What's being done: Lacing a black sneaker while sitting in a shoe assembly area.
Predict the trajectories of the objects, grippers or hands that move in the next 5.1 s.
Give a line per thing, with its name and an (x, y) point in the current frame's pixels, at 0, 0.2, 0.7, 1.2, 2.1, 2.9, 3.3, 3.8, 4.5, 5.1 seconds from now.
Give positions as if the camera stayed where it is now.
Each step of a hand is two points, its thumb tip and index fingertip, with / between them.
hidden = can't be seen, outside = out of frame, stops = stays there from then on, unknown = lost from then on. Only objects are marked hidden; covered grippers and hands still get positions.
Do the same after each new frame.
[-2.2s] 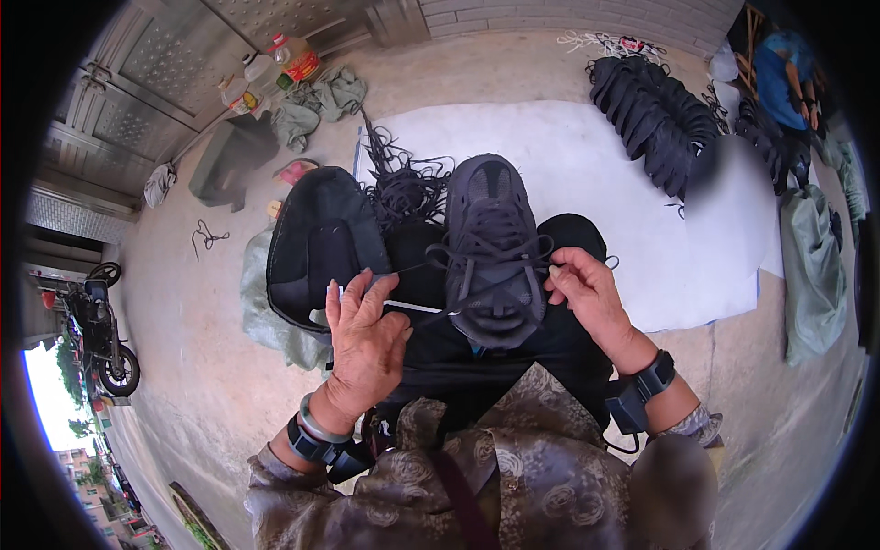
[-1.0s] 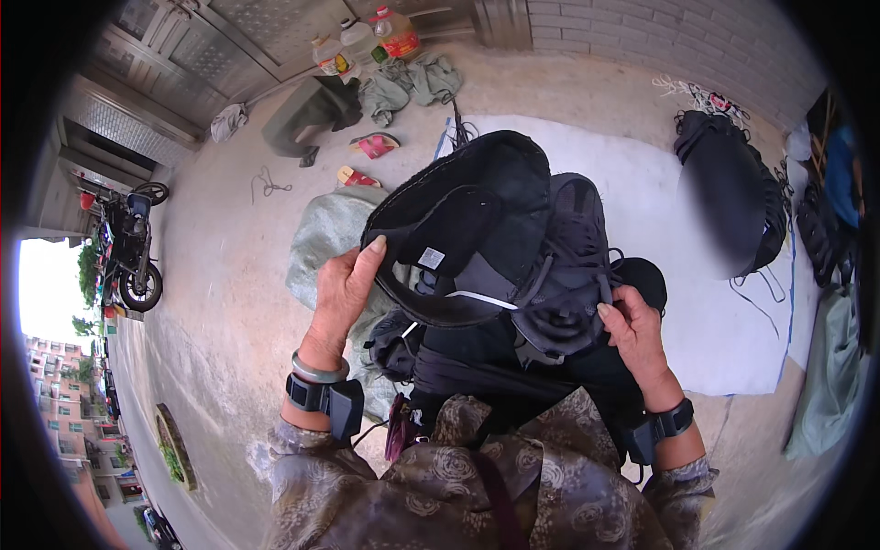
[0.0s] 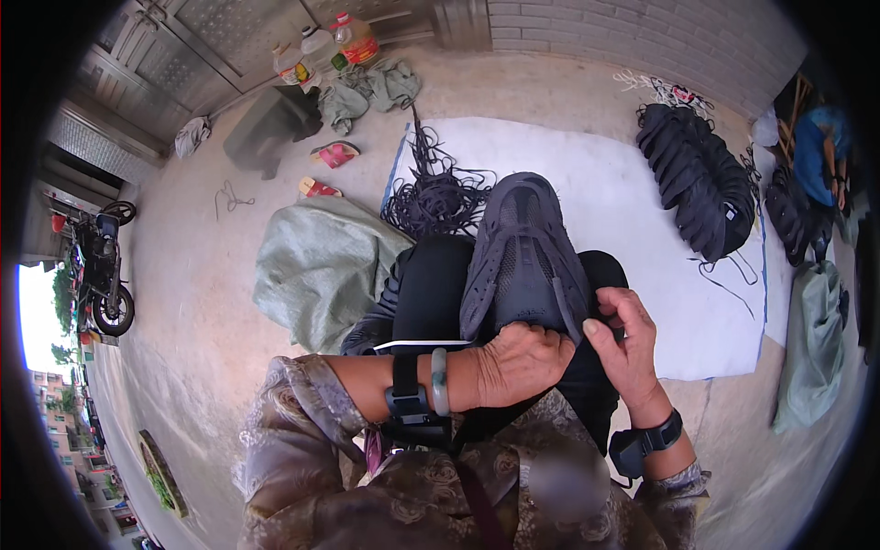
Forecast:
black sneaker upper: (524, 261) (525, 264) (524, 272) (515, 274) (481, 283) (488, 277) (512, 280) (524, 268) stops
black shoelace: hidden hidden hidden hidden hidden (603, 362) (649, 359) (688, 323) (520, 386) (533, 378)
left hand: (548, 369)/(551, 346) (539, 385)/(546, 364) (481, 313)/(475, 292) (469, 324)/(466, 289) (450, 326)/(446, 278) (448, 332)/(447, 289) (468, 331)/(478, 278) (616, 357)/(608, 370) (468, 418)/(488, 409) (374, 402)/(378, 409)
right hand: (587, 320)/(600, 296) (562, 340)/(589, 299) (565, 338)/(581, 305) (564, 348)/(569, 326) (587, 324)/(583, 318) (602, 372)/(602, 370) (653, 360)/(647, 364) (760, 294)/(745, 309) (546, 387)/(537, 348) (715, 324)/(708, 325)

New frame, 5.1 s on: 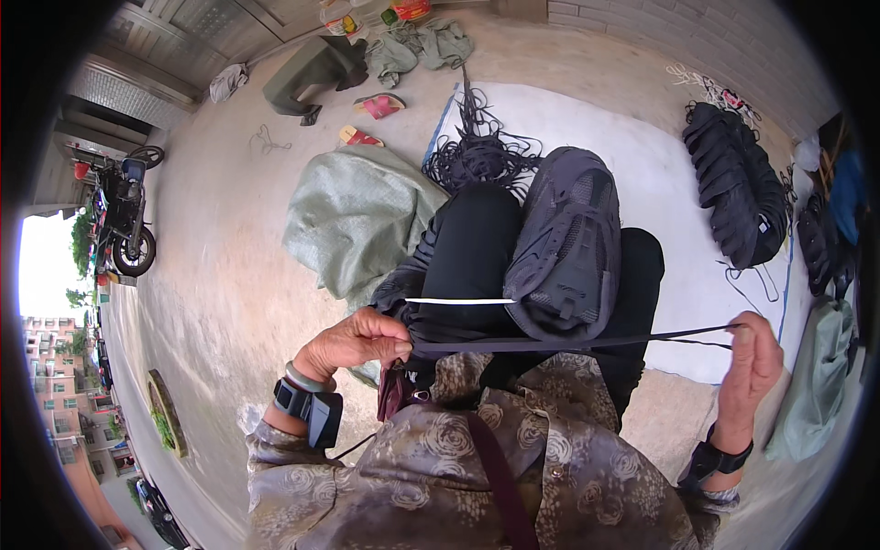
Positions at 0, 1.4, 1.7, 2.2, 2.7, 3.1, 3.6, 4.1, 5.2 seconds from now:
black sneaker upper: (565, 247) (578, 214) (579, 220) (580, 223) (580, 225) (577, 217) (573, 229) (577, 236) (599, 230)
black shoelace: (571, 344) (608, 222) (604, 231) (592, 225) (591, 235) (598, 238) (594, 238) (587, 242) (564, 238)
left hand: (407, 350)/(408, 358) (594, 240)/(593, 231) (586, 227)/(589, 213) (576, 235)/(575, 211) (579, 271)/(583, 216) (588, 290)/(591, 237) (580, 264)/(580, 230) (579, 253)/(587, 230) (498, 233)/(519, 193)
right hand: (741, 325)/(734, 326) (617, 230)/(619, 215) (612, 237)/(610, 238) (615, 237)/(618, 236) (608, 241)/(609, 246) (603, 241)/(605, 244) (606, 247)/(608, 239) (596, 241)/(597, 228) (623, 273)/(620, 244)

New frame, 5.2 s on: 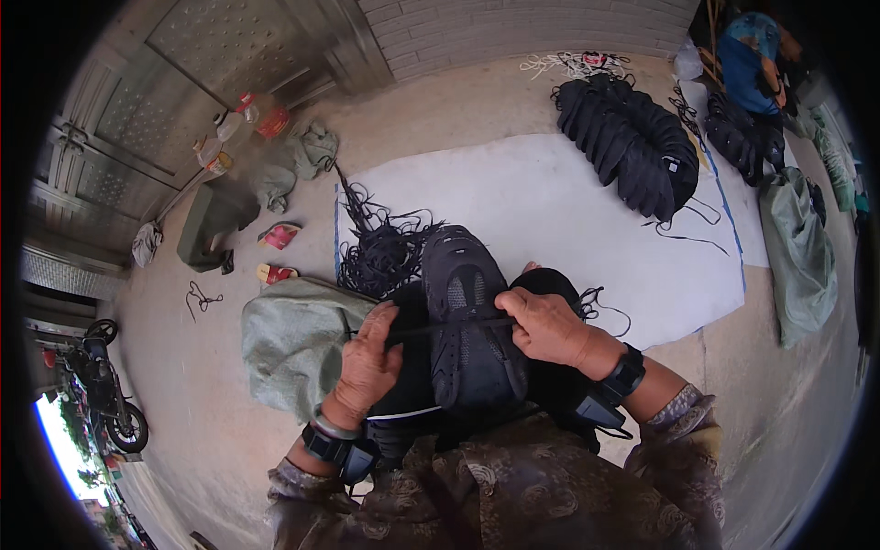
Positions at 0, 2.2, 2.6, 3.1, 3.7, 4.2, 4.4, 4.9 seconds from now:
black shoelace: (451, 326) hidden (483, 307) (496, 313) (489, 310) (490, 309) (485, 310) (444, 320)

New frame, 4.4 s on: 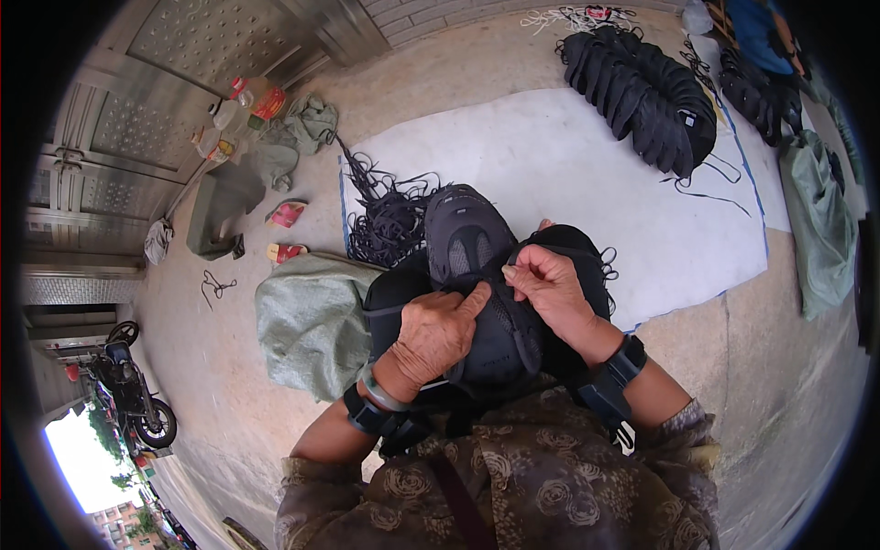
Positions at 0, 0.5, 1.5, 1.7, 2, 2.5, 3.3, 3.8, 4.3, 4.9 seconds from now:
black sneaker upper: (480, 280) (473, 286) (466, 280) (468, 280) (470, 283) (470, 281) (472, 284) (466, 289) (470, 300) (478, 293)
black shoelace: (499, 275) (455, 286) (467, 278) (470, 277) (474, 276) (469, 281) (470, 279) (462, 283) (562, 296) (515, 290)
left hand: (467, 316)/(484, 287) (374, 294)/(382, 294) (458, 279)/(452, 286) (460, 279)/(454, 281) (466, 278)/(455, 283) (473, 319)/(458, 273) (457, 299)/(454, 267) (449, 292)/(457, 282) (451, 302)/(447, 252) (447, 297)/(450, 283)
right hand: (503, 270)/(515, 277) (506, 288)/(513, 280) (492, 315)/(483, 286) (493, 312)/(484, 284) (492, 306)/(485, 280) (491, 304)/(483, 285) (481, 289)/(481, 277) (472, 294)/(471, 283) (634, 332)/(639, 331) (549, 314)/(541, 293)

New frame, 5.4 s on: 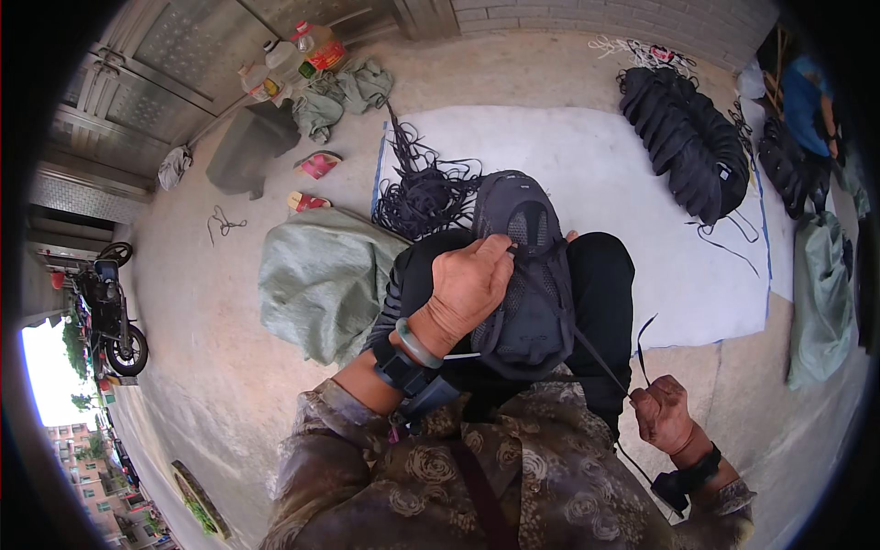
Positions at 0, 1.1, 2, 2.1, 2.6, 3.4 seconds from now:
black shoelace: (591, 351) (526, 254) (556, 273) (561, 268) (574, 274) (534, 266)
left hand: (503, 255)/(503, 245) (513, 252)/(507, 246) (544, 280)/(517, 196) (545, 279)/(521, 196) (550, 277)/(559, 244) (457, 294)/(456, 289)
right hand: (637, 403)/(636, 396) (543, 256)/(544, 250) (569, 296)/(569, 249) (571, 292)/(573, 252) (584, 289)/(566, 259) (573, 291)/(577, 256)

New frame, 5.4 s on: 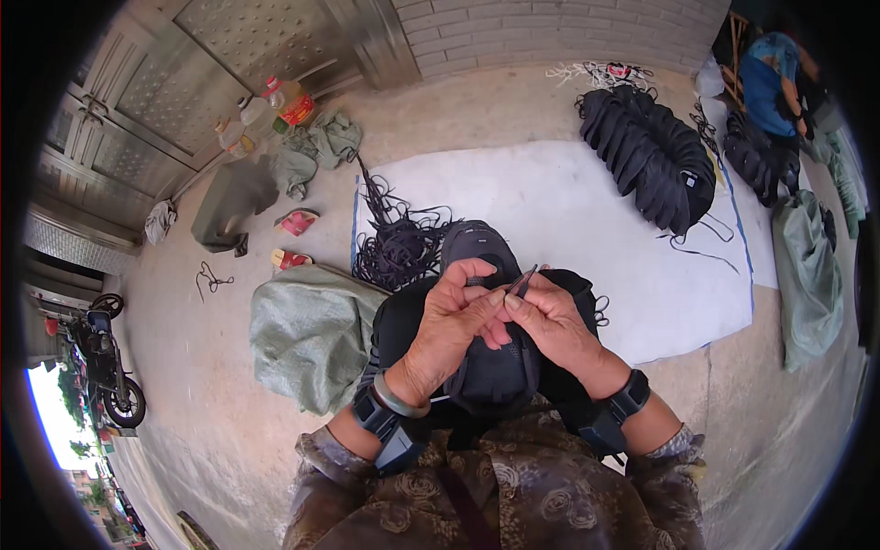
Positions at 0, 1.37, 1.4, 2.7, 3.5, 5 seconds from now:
black shoelace: (520, 283) (530, 303) (531, 303) (636, 288) (611, 350) (515, 318)
left hand: (496, 292)/(495, 272) (505, 316)/(496, 278) (506, 316)/(497, 278) (572, 378)/(586, 343) (531, 487)/(507, 483) (566, 477)/(547, 469)
right hand: (506, 301)/(499, 305) (515, 314)/(491, 305) (515, 314)/(492, 305) (717, 166)/(679, 164) (670, 173)/(674, 184) (517, 279)/(516, 277)

